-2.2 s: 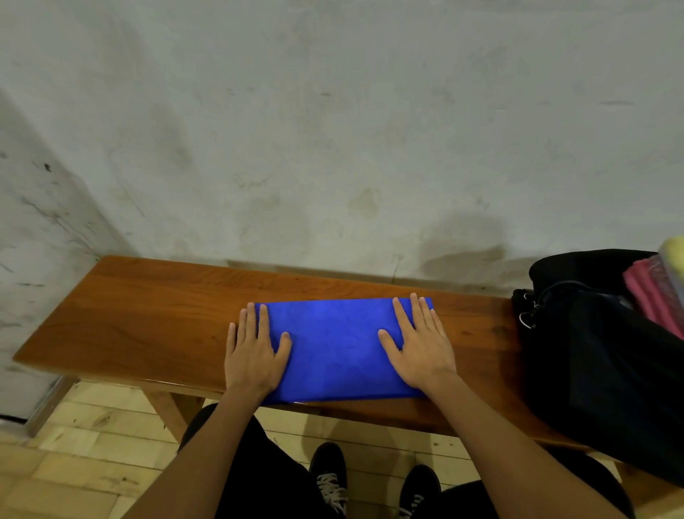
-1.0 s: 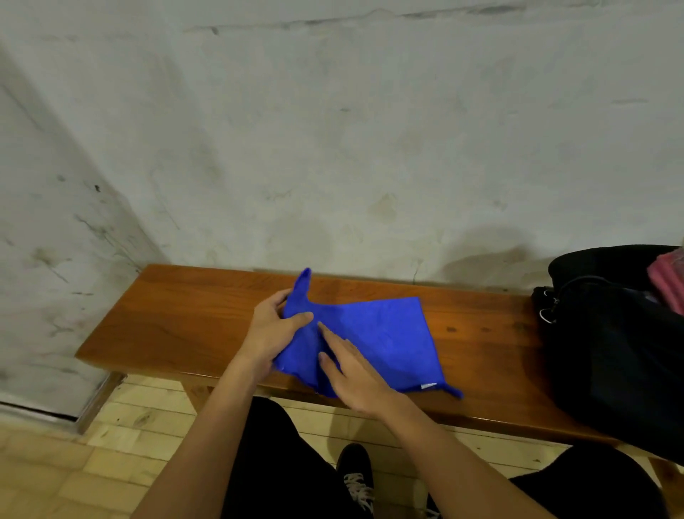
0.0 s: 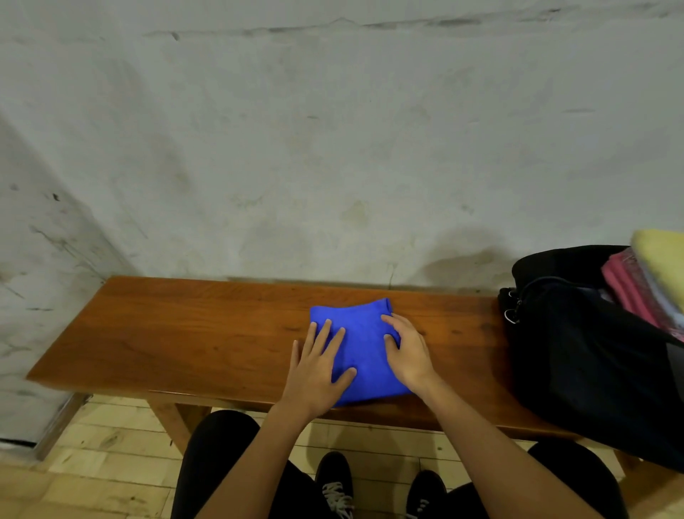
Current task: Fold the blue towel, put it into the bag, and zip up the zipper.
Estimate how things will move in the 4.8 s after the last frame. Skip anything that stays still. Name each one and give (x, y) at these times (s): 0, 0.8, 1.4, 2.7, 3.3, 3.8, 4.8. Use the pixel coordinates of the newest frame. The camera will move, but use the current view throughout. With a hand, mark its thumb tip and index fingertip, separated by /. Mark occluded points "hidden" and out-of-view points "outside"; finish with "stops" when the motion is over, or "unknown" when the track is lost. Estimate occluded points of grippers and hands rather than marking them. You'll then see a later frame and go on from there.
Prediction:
blue towel: (358, 351) (354, 353) (352, 349) (368, 361) (479, 302) (661, 256) outside
left hand: (356, 363)/(341, 324) (344, 366)/(320, 330) (348, 346)/(335, 314) (340, 370)/(344, 342) (444, 306)/(440, 264) (609, 261)/(607, 213) outside/(670, 240)
right hand: (388, 335)/(383, 317) (388, 336)/(392, 309) (361, 340)/(367, 310) (407, 342)/(400, 331) (510, 299)/(504, 275) outside outside

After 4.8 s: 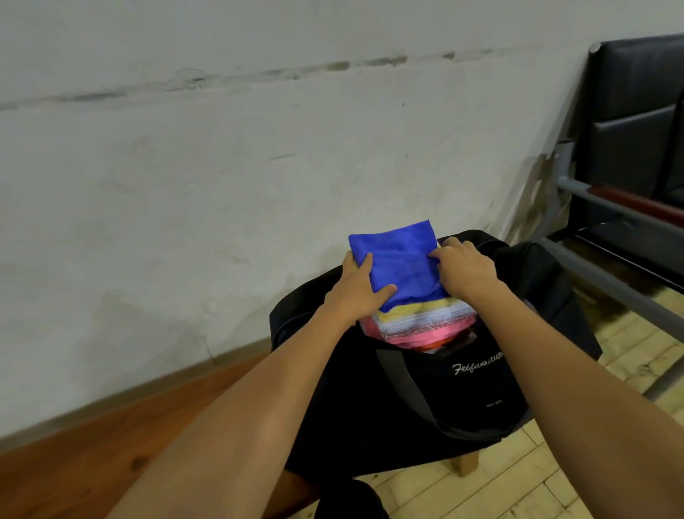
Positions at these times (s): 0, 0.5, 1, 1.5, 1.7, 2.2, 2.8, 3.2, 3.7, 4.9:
blue towel: (400, 264) (398, 267) (397, 271) (391, 268) (395, 268) (393, 271) (393, 270) (381, 271) stops
black duffel bag: (433, 369) (433, 369) (433, 369) (433, 369) (429, 360) (428, 359) (423, 338) (425, 350) (427, 354) (417, 358)
left hand: (396, 286)/(366, 252) (394, 281)/(366, 252) (380, 275)/(368, 257) (327, 305)/(333, 288) (324, 307)/(331, 283) (319, 276)/(325, 273) (322, 183)/(318, 194) (323, 222)/(315, 229) (295, 271)/(292, 266) (261, 314)/(253, 329)
right hand: (443, 264)/(431, 253) (401, 268)/(404, 242) (403, 273)/(412, 249) (405, 277)/(396, 247) (410, 281)/(398, 253) (407, 279)/(397, 266) (404, 284)/(393, 263) (345, 277)/(343, 279) (281, 320)/(309, 335) (264, 329)/(268, 331)

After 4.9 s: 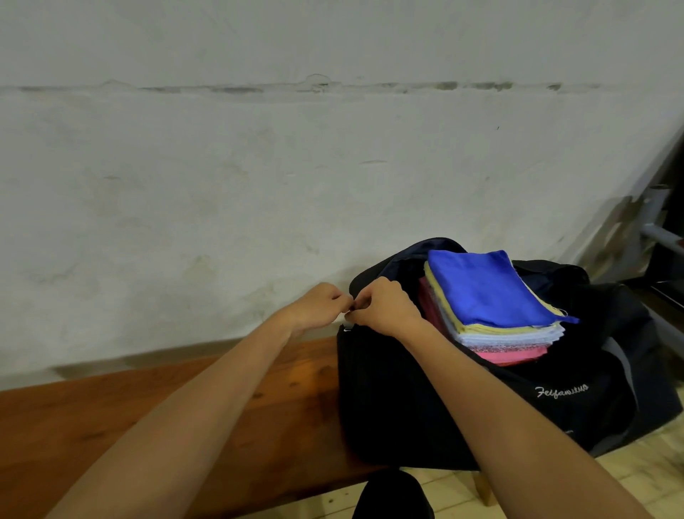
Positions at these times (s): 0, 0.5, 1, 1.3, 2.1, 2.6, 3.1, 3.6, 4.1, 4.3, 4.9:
black duffel bag: (502, 369) (502, 366) (501, 363) (501, 360) (481, 350) (479, 347) (478, 353) (477, 353) (478, 357) (476, 353) (486, 347)
left hand: (347, 301)/(339, 313) (359, 308)/(374, 308) (349, 307)/(363, 308) (337, 297)/(349, 302) (302, 284)/(318, 291) (326, 267)/(326, 279) (403, 271)/(399, 262) (422, 242)/(432, 245) (434, 254)/(442, 251) (431, 244)/(455, 228) unknown
right hand: (347, 315)/(351, 317) (359, 281)/(370, 307) (368, 270)/(376, 295) (378, 264)/(386, 290) (417, 261)/(417, 279) (395, 228)/(404, 245) (408, 247)/(413, 271) (411, 265)/(397, 262) (408, 272)/(403, 277) (407, 269)/(410, 284) (414, 244)/(420, 244)

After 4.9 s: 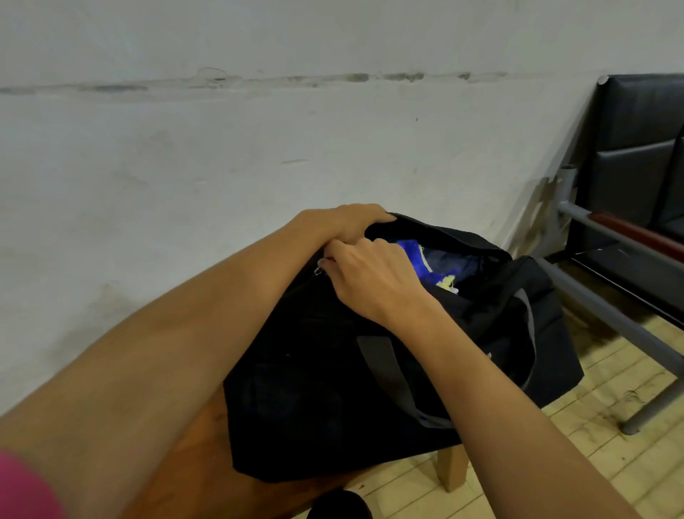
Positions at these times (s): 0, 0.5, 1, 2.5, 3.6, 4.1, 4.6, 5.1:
black duffel bag: (401, 355) (397, 361) (397, 356) (397, 359) (388, 360) (386, 364) (386, 373) (379, 376)
right hand: (322, 251)/(332, 249) (328, 262)/(341, 277) (441, 307)/(463, 321) (318, 256)/(324, 262) (482, 240)/(493, 248) (483, 240)/(491, 242) (523, 250)/(526, 249) (550, 285)/(549, 290)

